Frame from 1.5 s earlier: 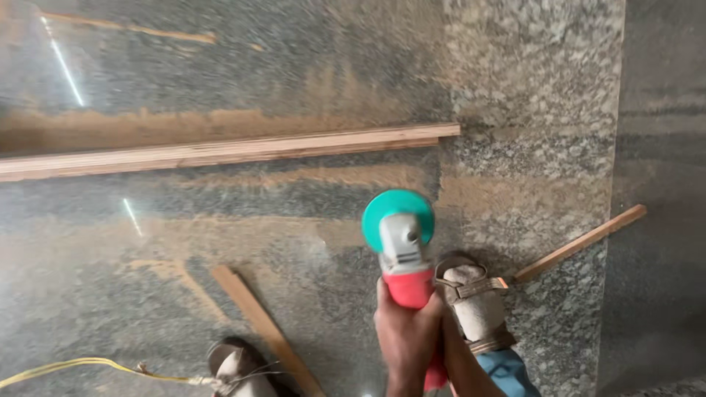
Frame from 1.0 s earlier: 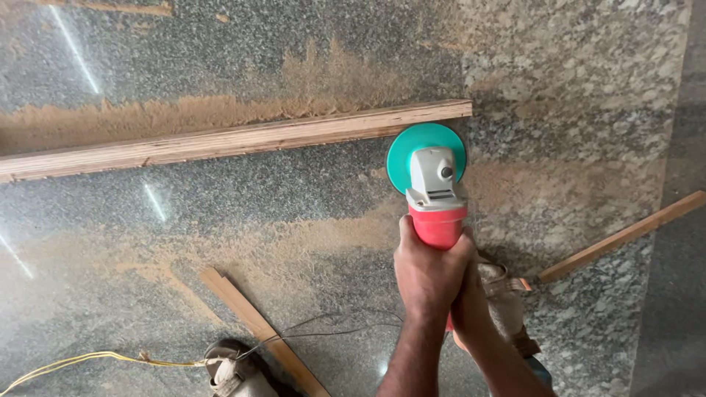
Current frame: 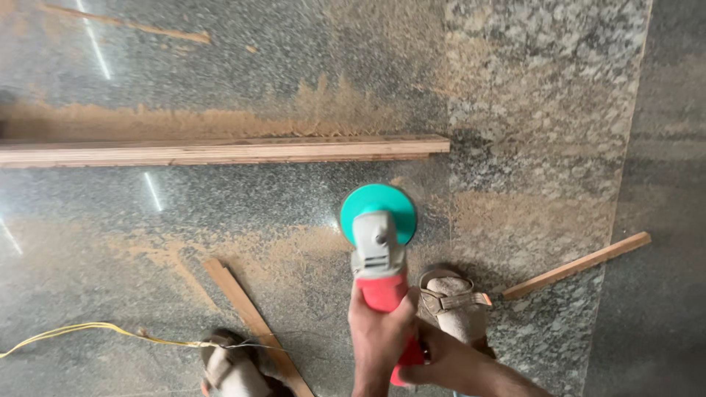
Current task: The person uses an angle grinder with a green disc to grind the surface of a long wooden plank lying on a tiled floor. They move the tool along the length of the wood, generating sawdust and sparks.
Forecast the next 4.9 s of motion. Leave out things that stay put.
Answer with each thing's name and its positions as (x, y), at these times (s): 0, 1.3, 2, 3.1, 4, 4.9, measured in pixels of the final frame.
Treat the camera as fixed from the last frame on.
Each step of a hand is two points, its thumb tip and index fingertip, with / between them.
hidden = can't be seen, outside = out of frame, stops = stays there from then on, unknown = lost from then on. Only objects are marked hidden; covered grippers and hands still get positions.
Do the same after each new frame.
red angle grinder with green disc: (382, 285) (398, 267) (377, 259) (322, 256) (322, 253) (246, 250)
left hand: (414, 293)/(392, 280) (426, 283)/(385, 263) (401, 277)/(364, 257) (350, 266)/(321, 248) (352, 267)/(323, 245) (278, 260)/(253, 247)
right hand: (399, 370)/(393, 330) (544, 38)/(510, 53) (557, 46)/(527, 69) (541, 52)/(522, 76) (561, 50)/(538, 76) (547, 46)/(533, 66)

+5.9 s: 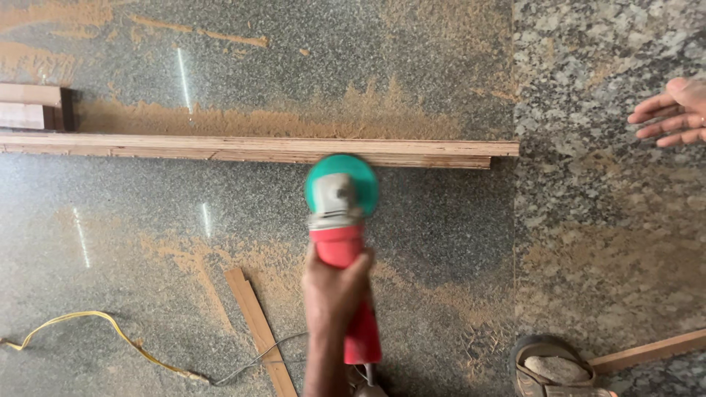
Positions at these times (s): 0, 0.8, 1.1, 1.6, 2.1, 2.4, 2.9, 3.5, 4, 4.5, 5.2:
red angle grinder with green disc: (340, 245) (373, 244) (441, 252) (525, 259) (519, 265) (577, 266) (443, 268) (389, 267) (352, 276) (381, 277) (394, 271)
left hand: (368, 257)/(347, 243) (401, 258)/(376, 246) (467, 265)/(437, 255) (547, 276)/(504, 259) (560, 280)/(514, 259) (621, 281)/(567, 255) (480, 274)/(448, 266) (408, 279)/(383, 265) (382, 279)/(359, 269) (406, 285)/(379, 273) (431, 278)/(403, 266)
right hand: (650, 87)/(642, 110) (669, 88)/(654, 114) (689, 87)/(664, 112) outside/(680, 102) outside outside outside outside/(702, 116) outside outside outside

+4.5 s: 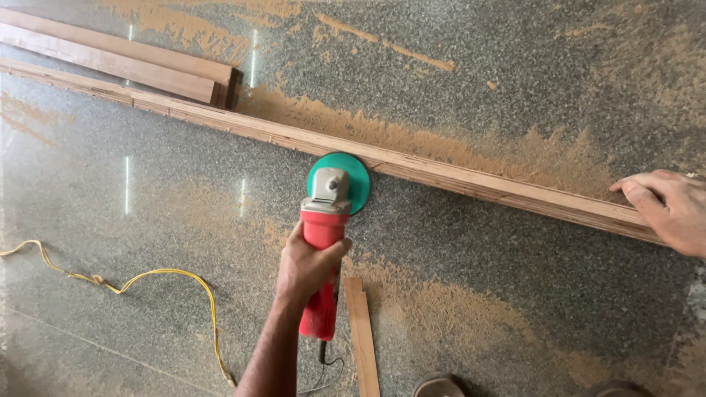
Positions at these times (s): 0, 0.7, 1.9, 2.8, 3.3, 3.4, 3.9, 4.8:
red angle grinder with green disc: (323, 233) (333, 231) (428, 261) (428, 255) (415, 252) (438, 260) (441, 267) (350, 288)
left hand: (338, 242)/(323, 231) (358, 241)/(343, 230) (443, 278)/(421, 257) (444, 269)/(421, 248) (436, 267)/(415, 249) (458, 278)/(435, 256) (452, 286)/(429, 259) (376, 299)/(348, 278)
right hand: (625, 184)/(621, 187) (624, 187)/(620, 192) (609, 186)/(603, 193) (609, 188)/(601, 195) (629, 187)/(614, 194) (636, 179)/(612, 190) (611, 174)/(597, 185) outside

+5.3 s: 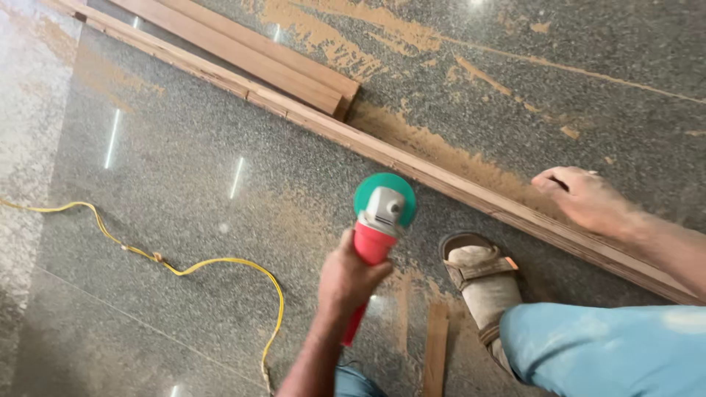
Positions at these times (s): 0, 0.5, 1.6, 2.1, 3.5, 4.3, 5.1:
red angle grinder with green disc: (372, 247) (316, 201) (242, 198) (258, 170) (249, 152) (252, 157) (307, 180)
left hand: (386, 261)/(359, 241) (329, 209)/(313, 195) (256, 207)/(229, 188) (276, 176)/(266, 170) (269, 159)/(260, 154) (270, 165)/(260, 159) (319, 191)/(310, 181)
right hand: (536, 182)/(535, 181) (531, 184)/(542, 188) (547, 188)/(550, 187) (557, 197)/(559, 199) (533, 198)/(541, 193) (526, 194)/(541, 187) (568, 225)/(578, 220)

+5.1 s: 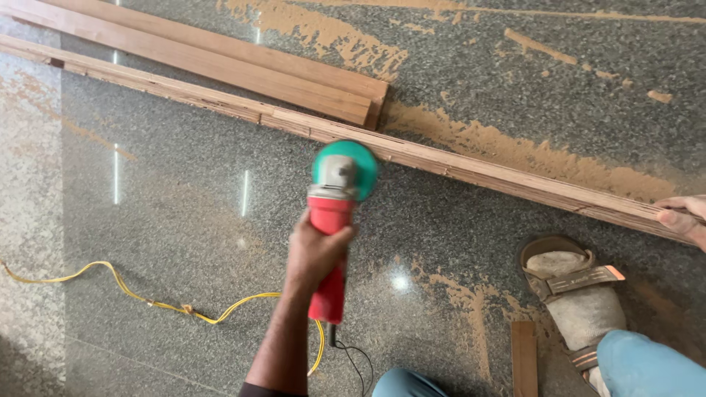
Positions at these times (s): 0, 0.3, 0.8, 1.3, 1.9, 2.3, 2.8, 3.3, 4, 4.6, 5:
red angle grinder with green disc: (331, 219) (311, 216) (352, 230) (371, 234) (385, 239) (404, 246) (378, 232) (391, 238) (413, 241) (439, 250) (389, 233)
left hand: (349, 231)/(334, 219) (334, 225)/(320, 216) (372, 242)/(355, 225) (385, 247)/(368, 231) (402, 248)/(382, 233) (423, 255)/(401, 240) (403, 243)/(382, 231) (417, 250)/(396, 238) (436, 257)/(414, 243) (459, 266)/(433, 250) (412, 247)/(392, 234)
right hand: (642, 210)/(647, 199) (644, 210)/(647, 198) (643, 212)/(649, 201) (644, 213)/(652, 201) (629, 208)/(637, 198) (632, 214)/(636, 204) (626, 209)/(634, 203) (618, 204)/(623, 194) (612, 204)/(618, 195) (616, 204)/(618, 194) (617, 206)/(624, 194)

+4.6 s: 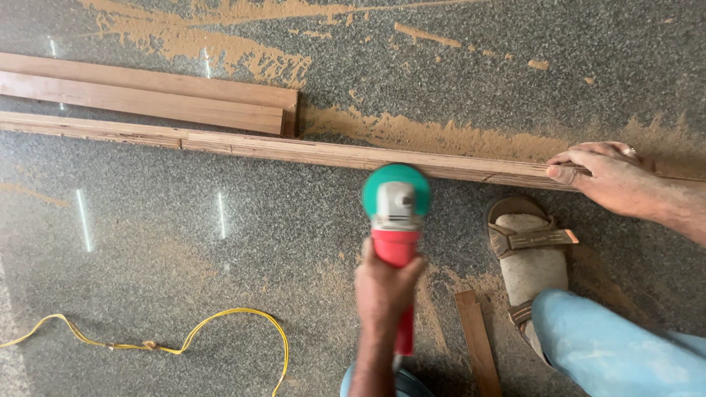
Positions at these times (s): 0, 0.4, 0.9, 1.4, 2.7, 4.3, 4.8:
red angle grinder with green disc: (395, 247) (344, 239) (355, 243) (404, 249) (369, 241) (205, 264) (147, 278)
left hand: (416, 259)/(391, 248) (368, 249)/(348, 240) (379, 253)/(359, 243) (423, 261)/(399, 247) (394, 252)/(374, 244) (226, 265)/(213, 257) (167, 277)/(158, 273)
right hand: (551, 174)/(553, 164) (552, 175)/(558, 163) (552, 176)/(557, 165) (558, 177)/(564, 166) (557, 178)/(560, 167) (499, 191)/(493, 166) (263, 171)/(284, 140)

